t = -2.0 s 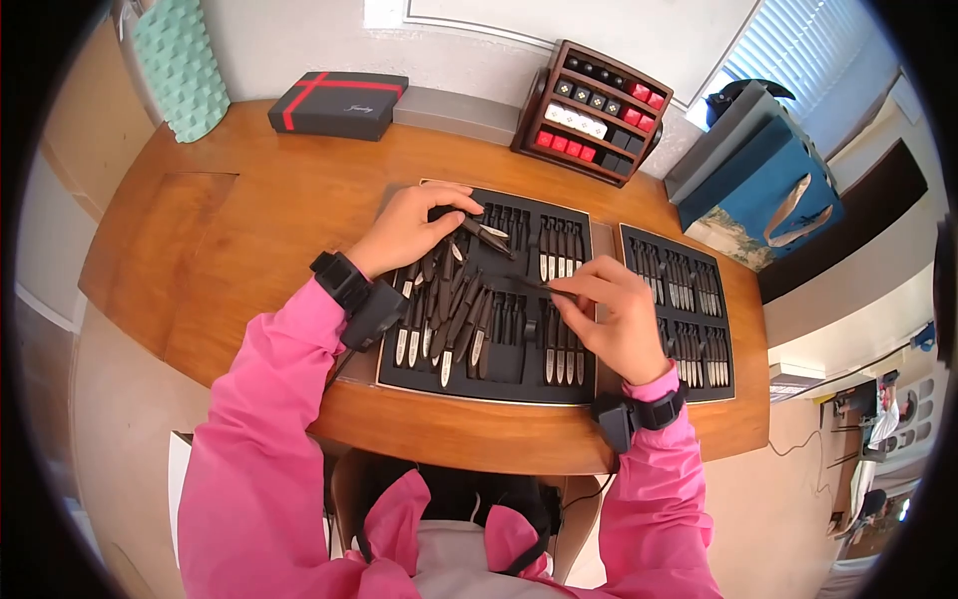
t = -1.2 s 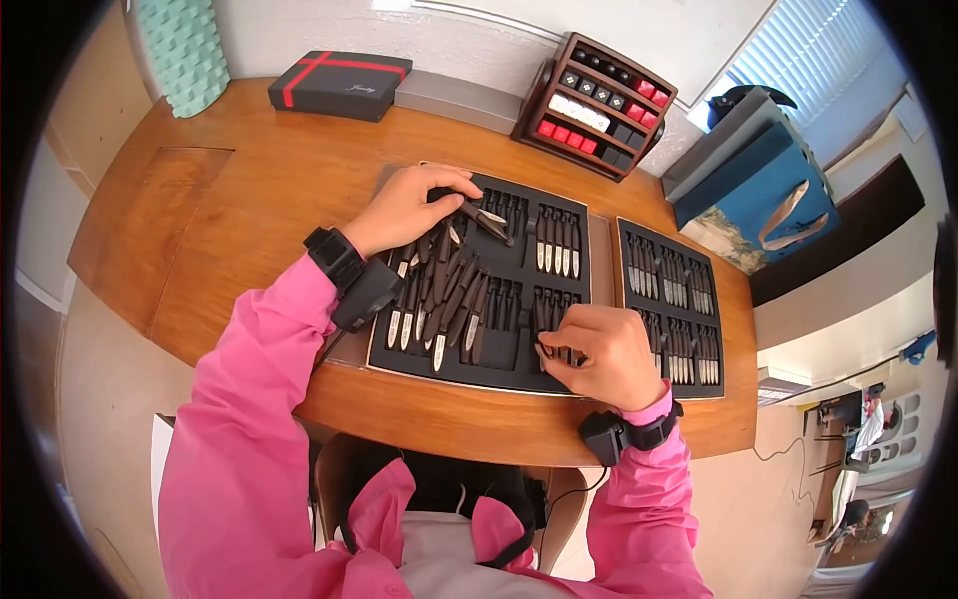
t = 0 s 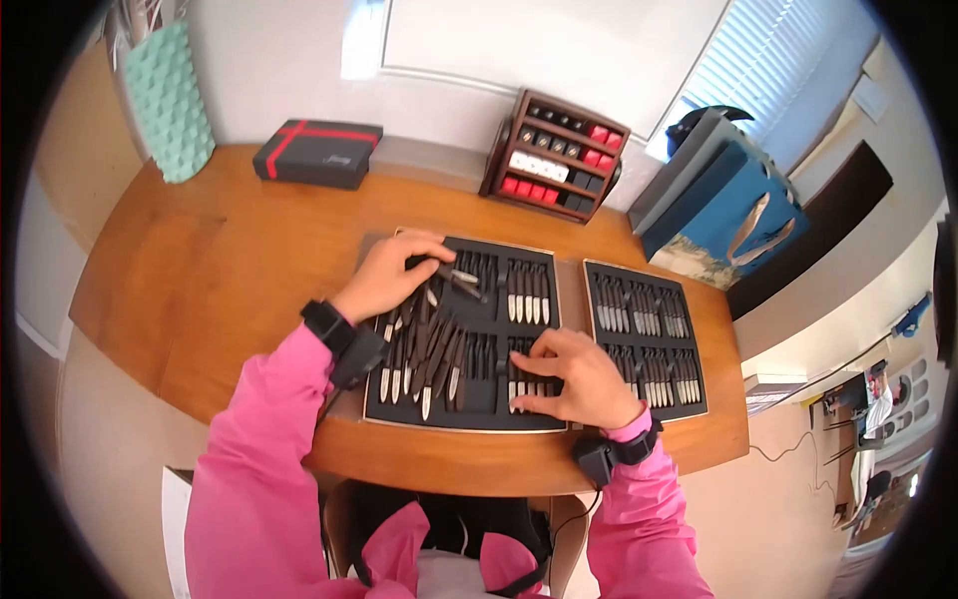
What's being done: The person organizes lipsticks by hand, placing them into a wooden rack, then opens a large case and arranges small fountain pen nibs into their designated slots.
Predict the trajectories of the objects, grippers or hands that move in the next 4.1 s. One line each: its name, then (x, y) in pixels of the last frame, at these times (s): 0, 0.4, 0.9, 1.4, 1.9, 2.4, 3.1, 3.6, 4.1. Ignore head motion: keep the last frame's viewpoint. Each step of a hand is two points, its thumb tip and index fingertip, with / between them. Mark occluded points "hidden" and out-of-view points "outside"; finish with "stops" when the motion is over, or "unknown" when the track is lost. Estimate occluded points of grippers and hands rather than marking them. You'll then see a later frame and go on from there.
dark pen nib piece with silver tip: (512, 377) (513, 377) (513, 376) (534, 382) stops
dark pen nib piece with silver tip: (463, 285) (463, 285) (463, 285) (463, 285) (477, 288) (533, 256) (519, 293) stops
left hand: (431, 266)/(447, 256) (432, 266)/(449, 255) (434, 263)/(448, 255) (434, 254)/(448, 251) (452, 267)/(465, 266) stops
right hand: (520, 405)/(519, 363) (519, 400)/(521, 351) (520, 400)/(521, 349) (530, 393)/(528, 348) (483, 301)/(490, 284) (549, 263)/(547, 255) (514, 283)/(519, 263) (517, 303)/(522, 266) (515, 313)/(523, 273)

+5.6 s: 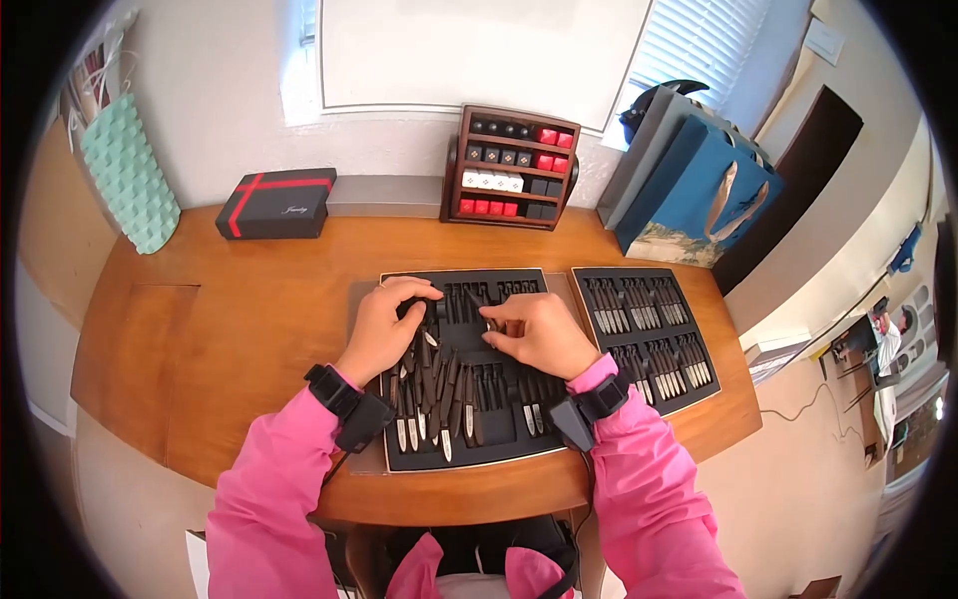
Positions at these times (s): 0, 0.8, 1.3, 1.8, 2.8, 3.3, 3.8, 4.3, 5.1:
dark pen nib piece with silver tip: (482, 311) (485, 331) (479, 320) (482, 320) (476, 321) stops
dark pen nib piece with silver tip: (469, 406) (469, 406) (469, 406) (469, 406) (469, 406) (466, 403) (494, 382) (472, 314) (468, 321)
right hand: (492, 339)/(486, 315) (488, 361)/(486, 336) (492, 317)/(494, 299) (482, 336)/(484, 319) (484, 339)/(475, 300) (464, 423)/(476, 387) (486, 382)/(488, 365) (473, 320)/(473, 304) (472, 326)/(471, 298)

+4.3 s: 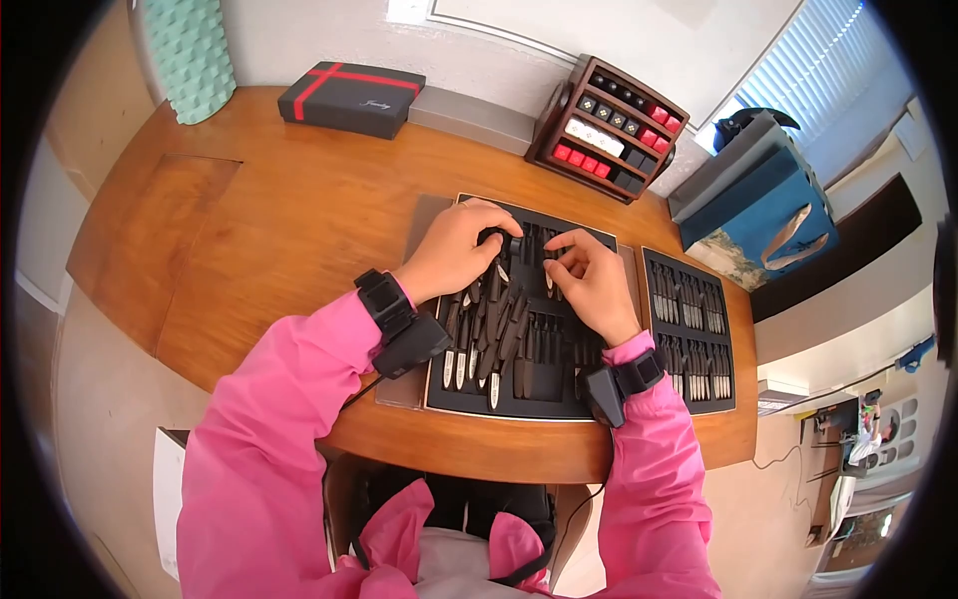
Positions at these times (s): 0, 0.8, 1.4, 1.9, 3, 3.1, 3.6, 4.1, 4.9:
dark pen nib piece with silver tip: hidden hidden hidden hidden (566, 231) (574, 245) (532, 257) (532, 260) (533, 266)
right hand: (548, 267)/(551, 251) (546, 273)/(553, 244) (547, 280)/(547, 249) (550, 272)/(555, 241) (587, 241)/(578, 228) (589, 238)/(582, 234) (533, 245)/(528, 236) (541, 258)/(543, 221) (538, 284)/(536, 251)

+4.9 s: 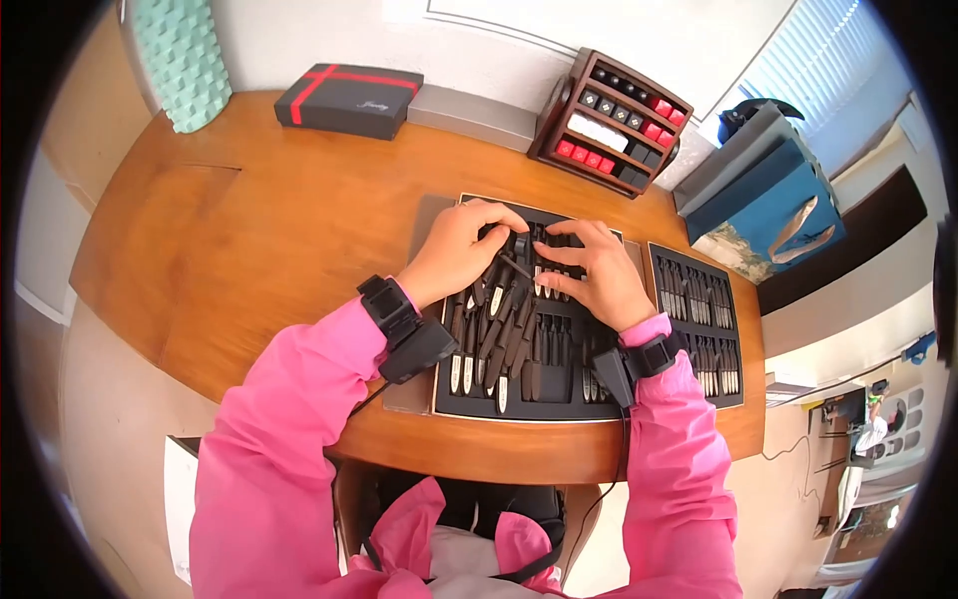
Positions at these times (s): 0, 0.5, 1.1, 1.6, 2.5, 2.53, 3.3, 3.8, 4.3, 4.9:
dark pen nib piece with silver tip: (516, 268) (515, 254) (540, 263) (532, 268) hidden hidden (529, 266) stops
dark pen nib piece with silver tip: hidden hidden hidden hidden (525, 348) (525, 348) (525, 348) (525, 348) (525, 358) (608, 358)
right hand: (544, 284)/(541, 251) (521, 268)/(528, 253) (553, 263)/(552, 254) (541, 284)/(535, 270) (551, 318)/(546, 304) (553, 311)/(549, 297) (549, 291)/(534, 261) (565, 303)/(555, 269) (557, 337)/(555, 325) (619, 319)/(605, 312)

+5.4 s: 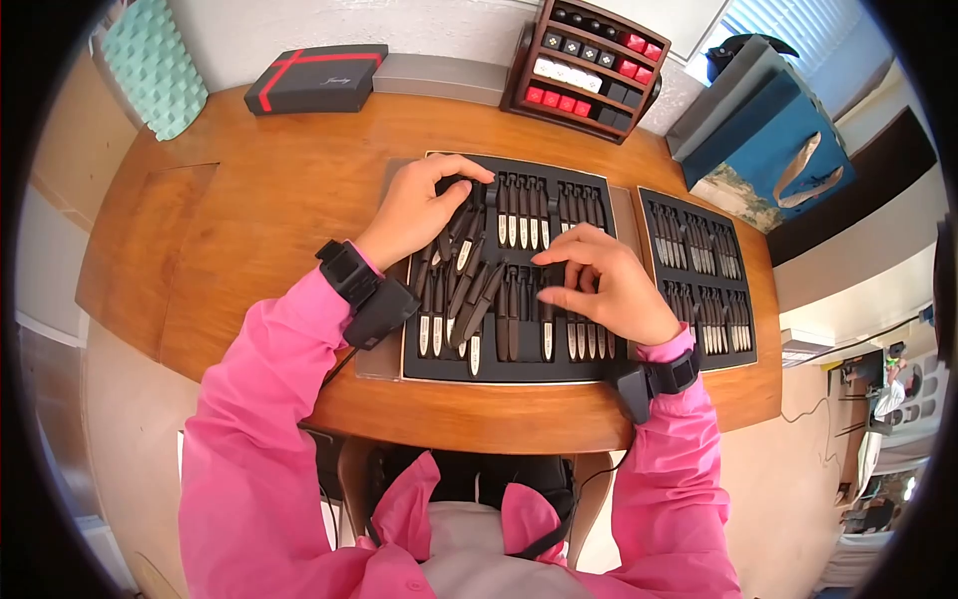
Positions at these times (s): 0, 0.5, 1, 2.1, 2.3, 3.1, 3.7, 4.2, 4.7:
dark pen nib piece with silver tip: (548, 320) (544, 322) (543, 319) (518, 334) stops
dark pen nib piece with silver tip: (513, 325) (513, 325) (513, 325) (511, 333) (512, 333) (536, 324) (556, 317) (535, 322) (535, 315)
right hand: (548, 291)/(540, 266) (548, 315)/(552, 270) (554, 327)/(555, 283) (539, 342)/(506, 322) (538, 337)/(505, 319) (551, 322)/(539, 309) (570, 311)/(556, 301) (555, 322)/(545, 302) (554, 314)/(555, 275)

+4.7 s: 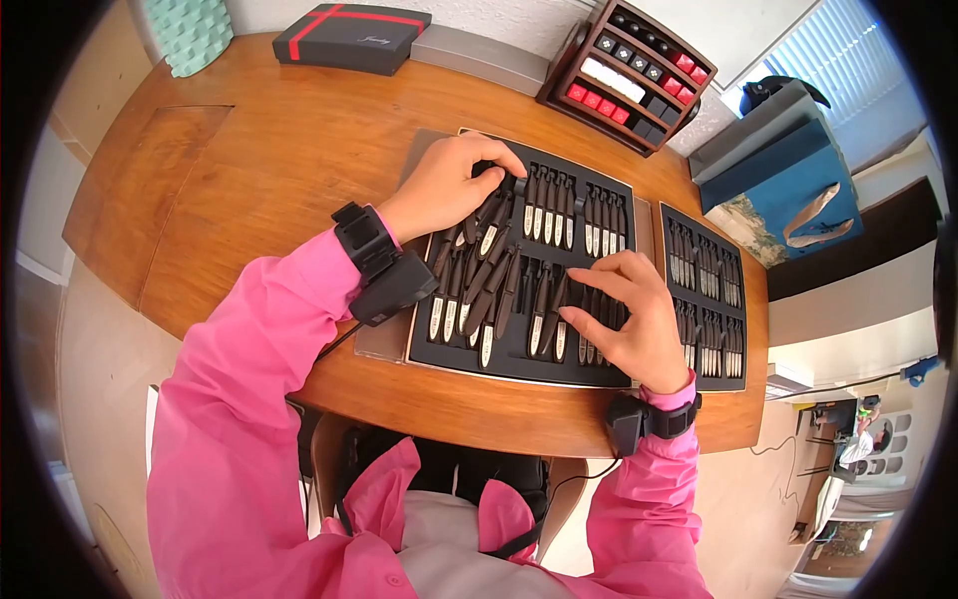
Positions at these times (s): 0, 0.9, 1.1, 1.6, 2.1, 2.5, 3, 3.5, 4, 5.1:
right hand: (572, 314)/(580, 275) (551, 320)/(568, 261) (547, 321)/(567, 268) (554, 319)/(567, 292) (550, 304)/(563, 281) (566, 301)/(570, 286) (556, 311)/(571, 294) (556, 330)/(562, 298) (568, 339)/(568, 295) (554, 322)/(546, 292)

